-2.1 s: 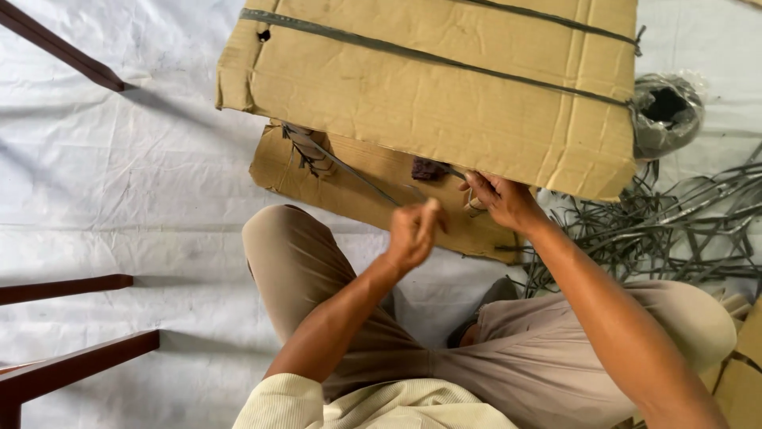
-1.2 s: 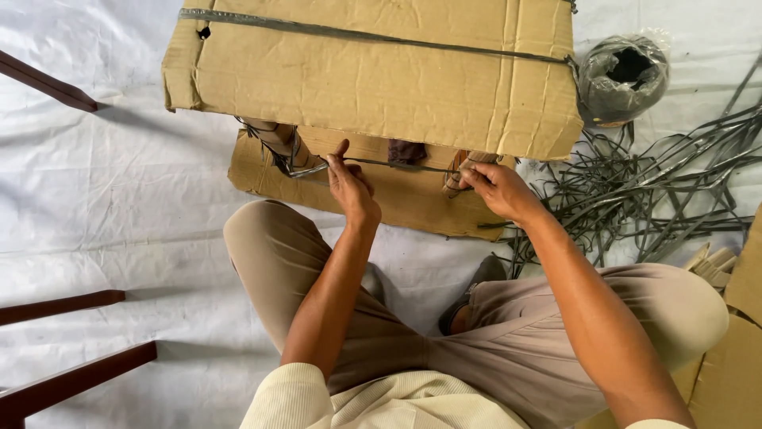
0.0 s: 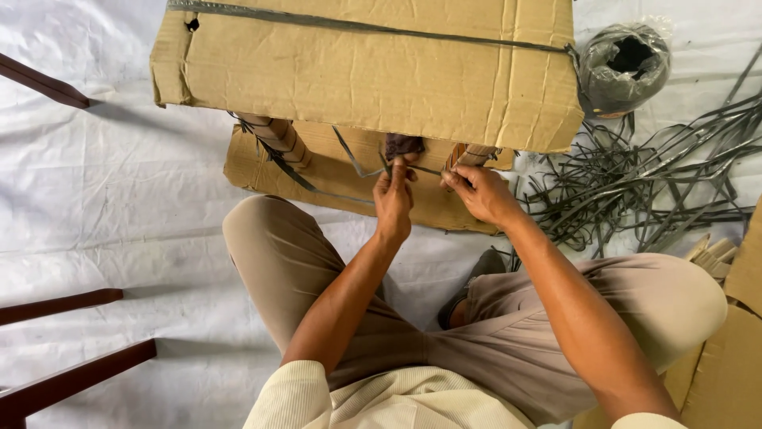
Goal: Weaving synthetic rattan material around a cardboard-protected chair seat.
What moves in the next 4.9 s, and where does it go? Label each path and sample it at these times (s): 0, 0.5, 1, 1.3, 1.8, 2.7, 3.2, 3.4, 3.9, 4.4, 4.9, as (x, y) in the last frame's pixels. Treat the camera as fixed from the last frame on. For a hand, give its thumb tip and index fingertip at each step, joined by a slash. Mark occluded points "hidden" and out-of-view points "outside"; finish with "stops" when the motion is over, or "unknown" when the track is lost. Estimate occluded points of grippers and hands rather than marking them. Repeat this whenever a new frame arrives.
dark grey synthetic rattan strip: (355, 164) (352, 165) (357, 156) (356, 164) (418, 113) outside outside outside outside outside outside
left hand: (404, 161)/(418, 167) (411, 142)/(415, 142) (459, 116)/(459, 106) (454, 117)/(460, 105) (270, 149)/(280, 145) unknown
right hand: (443, 175)/(446, 183) (486, 159)/(487, 163) (523, 115)/(525, 95) (534, 111)/(538, 91) (638, 53)/(626, 39) outside outside outside outside outside outside

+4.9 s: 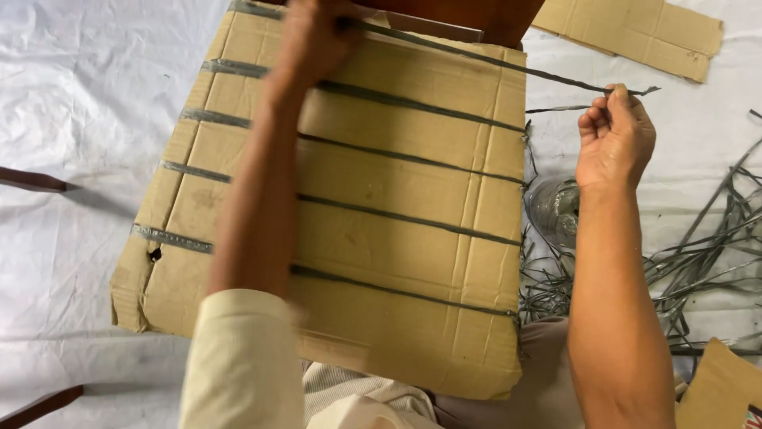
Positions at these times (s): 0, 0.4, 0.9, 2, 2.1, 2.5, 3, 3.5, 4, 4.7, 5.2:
dark grey synthetic rattan strip: (387, 32) (382, 56) (373, 60) (357, 50) (358, 48) (363, 61) (366, 69) (363, 68) (364, 68) (369, 70) (369, 75)
left hand: (358, 27)/(359, 17) (217, 30)/(224, 23) (227, 19)/(224, 32) (489, 82)/(497, 68) (512, 79)/(514, 75) (516, 85)/(517, 83) (526, 112)/(521, 106) (528, 83)/(516, 84) (512, 100)/(532, 49) (525, 107)/(549, 84) (540, 93)/(530, 95)
right hand: (620, 85)/(613, 91) (600, 88)/(592, 94) (602, 100)/(594, 103) (609, 82)/(599, 87) (609, 82)/(598, 86) (588, 74)/(594, 58) (555, 71)/(575, 49) (528, 99)/(535, 100) (527, 104)/(524, 95) (542, 94)/(539, 108) (526, 95)/(530, 100)

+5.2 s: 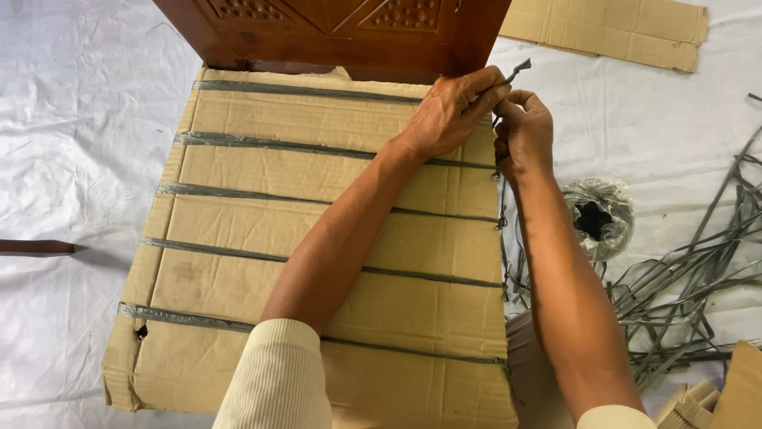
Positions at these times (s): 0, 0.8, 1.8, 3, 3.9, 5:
left hand: (506, 90)/(498, 93) (507, 95)/(495, 102) (488, 105)/(482, 98) (486, 106)/(484, 103) (479, 107)/(477, 100) (484, 118)/(490, 106)
right hand: (497, 92)/(503, 97) (477, 114)/(481, 112) (486, 116)/(480, 141) (498, 109)/(501, 110) (490, 114)/(488, 104) (501, 117)/(489, 112)

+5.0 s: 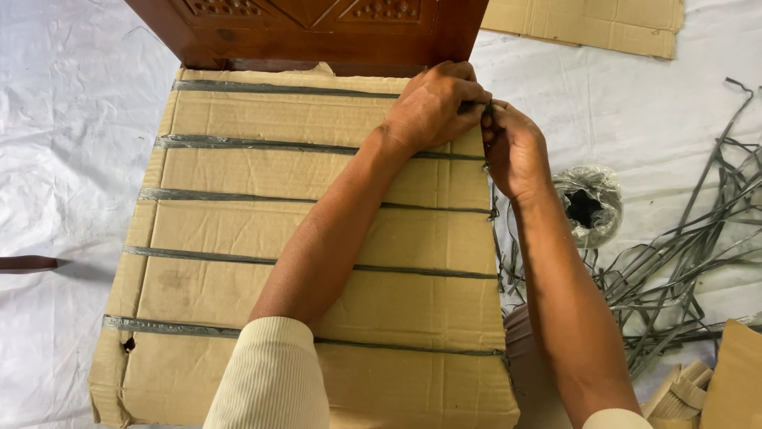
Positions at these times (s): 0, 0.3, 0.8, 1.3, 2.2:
dark grey synthetic rattan strip: (323, 91) (321, 91) (324, 93) (328, 93) (329, 76)
left hand: (480, 110)/(485, 97) (477, 103)/(479, 97) (472, 99)/(469, 95) (474, 97)/(471, 91) (387, 242)/(396, 188)
right hand: (497, 109)/(484, 104) (498, 110)/(485, 103) (488, 122)/(480, 129) (475, 144)/(479, 134) (471, 218)/(482, 179)

